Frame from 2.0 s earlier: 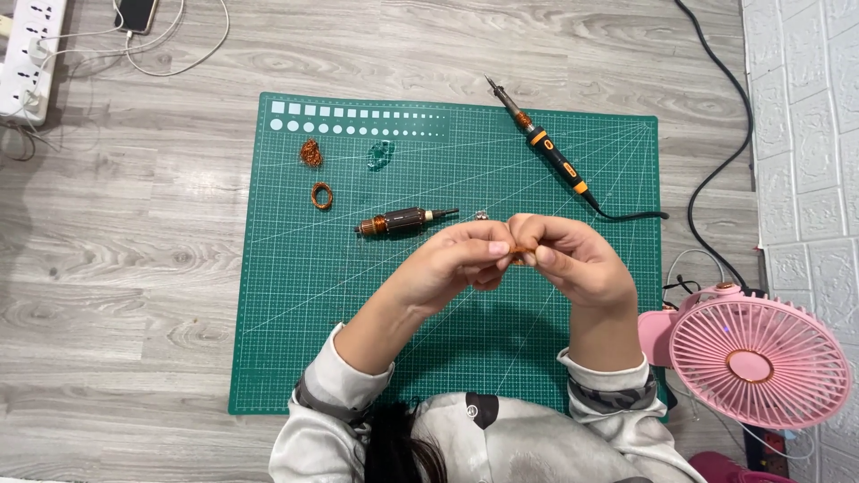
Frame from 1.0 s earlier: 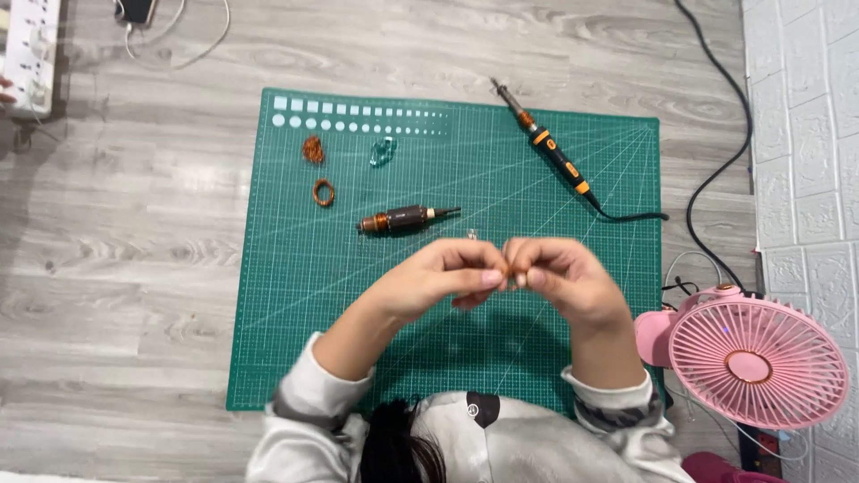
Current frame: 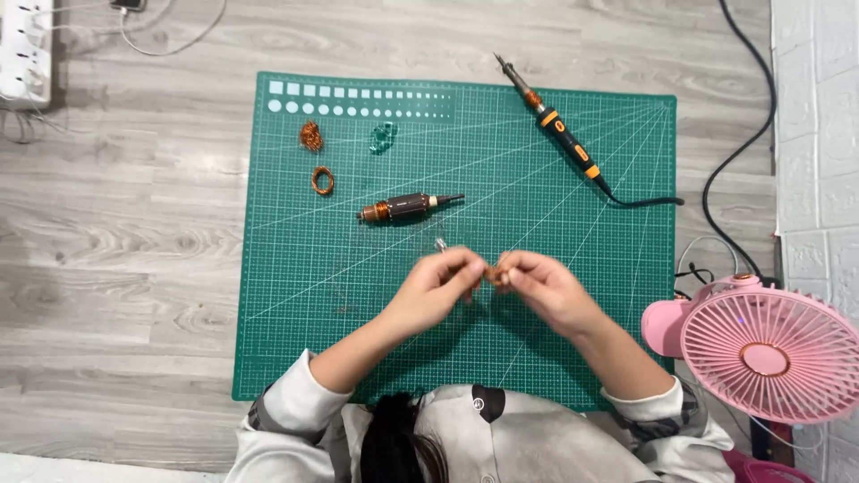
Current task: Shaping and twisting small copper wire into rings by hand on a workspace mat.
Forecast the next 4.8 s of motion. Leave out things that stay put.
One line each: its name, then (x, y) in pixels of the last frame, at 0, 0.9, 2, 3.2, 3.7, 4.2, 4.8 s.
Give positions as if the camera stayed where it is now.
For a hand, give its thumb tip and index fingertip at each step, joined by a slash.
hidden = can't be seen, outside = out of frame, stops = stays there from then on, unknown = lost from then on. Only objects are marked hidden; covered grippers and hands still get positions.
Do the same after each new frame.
small copper wire coil: (494, 275) (499, 251) (509, 246) (501, 258) (498, 254) (495, 340) (492, 354)
left hand: (481, 266)/(488, 278) (489, 253)/(491, 249) (498, 264)/(491, 268) (491, 269)/(493, 258) (490, 261)/(493, 261) (481, 345)/(484, 346) (474, 359)/(485, 370)
right hand: (510, 273)/(504, 280) (504, 253)/(496, 256) (517, 236)/(516, 248) (506, 259)/(504, 271) (506, 251)/(502, 260) (514, 332)/(511, 349) (523, 340)/(510, 361)

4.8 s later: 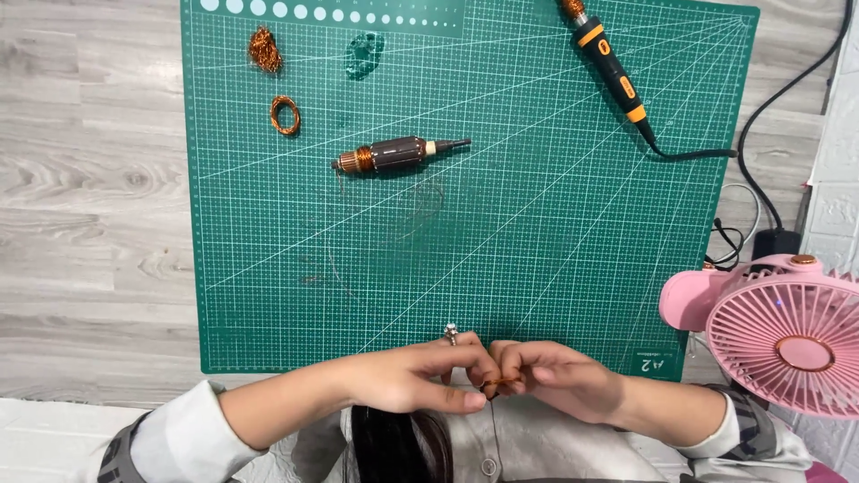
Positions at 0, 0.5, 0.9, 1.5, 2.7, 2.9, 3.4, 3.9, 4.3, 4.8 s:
small copper wire coil: (498, 385) (496, 379) (492, 377) (506, 256) (510, 264) (507, 268) (500, 252) (503, 249) (502, 257) (500, 266)
left hand: (479, 399)/(489, 400) (476, 393)/(489, 394) (477, 386)/(485, 391) (492, 255)/(500, 262) (500, 278)/(503, 257) (498, 280)/(495, 268) (497, 274)/(492, 266) (501, 269)/(493, 259) (502, 274)/(489, 266) (496, 271)/(477, 269)
right hand: (535, 371)/(517, 389) (522, 365)/(512, 386) (512, 367)/(510, 382) (528, 243)/(525, 256) (526, 241)/(526, 260) (520, 246)/(523, 265) (526, 222)/(505, 251) (516, 237)/(508, 250) (513, 243)/(512, 259) (511, 250)/(512, 267)

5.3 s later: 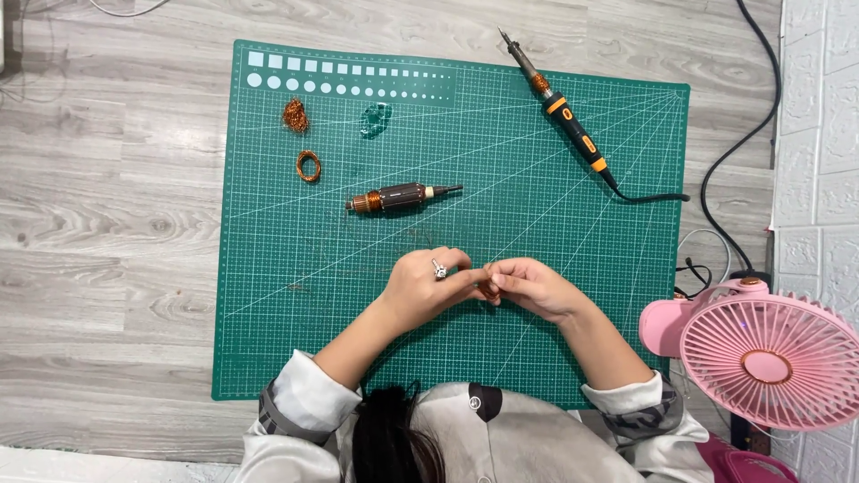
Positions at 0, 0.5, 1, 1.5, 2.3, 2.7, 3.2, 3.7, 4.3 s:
right hand: (493, 275)/(497, 290) (494, 278)/(491, 288) (509, 257)/(487, 264) (498, 271)/(495, 279) (499, 271)/(490, 279) (502, 267)/(494, 281) (506, 264)/(502, 277) (498, 279)/(487, 250) (494, 277)/(480, 254)

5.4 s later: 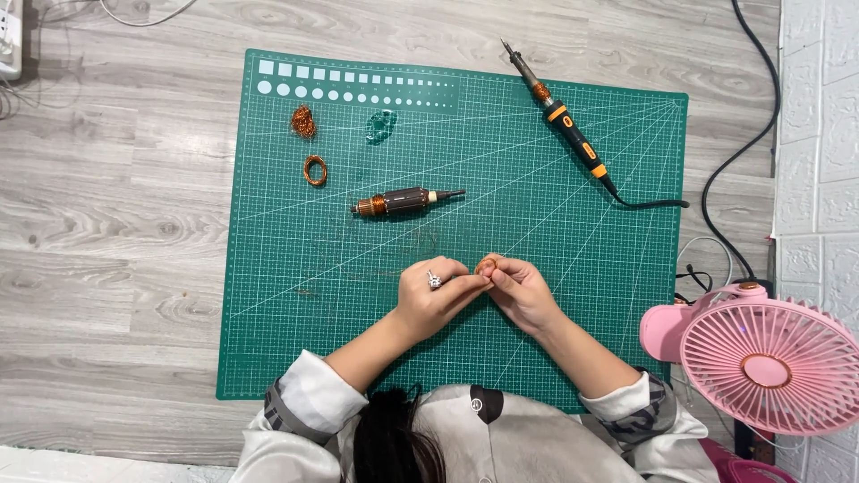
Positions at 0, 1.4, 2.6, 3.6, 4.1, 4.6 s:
small copper wire coil: (487, 268) (489, 282) (507, 250) (489, 272) (492, 284) (491, 280)
left hand: (483, 278)/(483, 276) (485, 285)/(480, 280) (500, 296)/(505, 277) (482, 273)/(486, 268) (479, 276)/(485, 285) (481, 273)/(486, 282)
right hand: (493, 269)/(485, 275) (498, 265)/(492, 287) (518, 249)/(507, 254) (496, 269)/(496, 281) (503, 272)/(502, 284) (496, 275)/(499, 283)

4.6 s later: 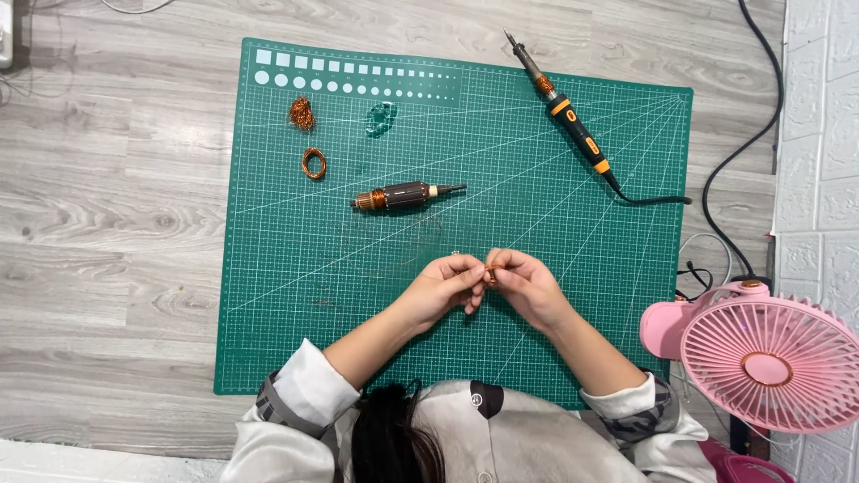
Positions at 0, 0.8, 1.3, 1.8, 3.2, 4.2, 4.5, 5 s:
left hand: (481, 267)/(486, 276) (488, 279)/(488, 275) (485, 278)/(491, 283) (483, 276)/(488, 284) (483, 273)/(482, 273) (486, 287)/(488, 274) (479, 281)/(479, 275) (481, 269)/(481, 264)
right hand: (497, 270)/(499, 278) (494, 273)/(497, 269) (506, 280)/(506, 288) (514, 265)/(509, 284) (510, 255)/(511, 264) (494, 264)/(498, 269) (489, 275)/(490, 276) (487, 274)/(487, 268)

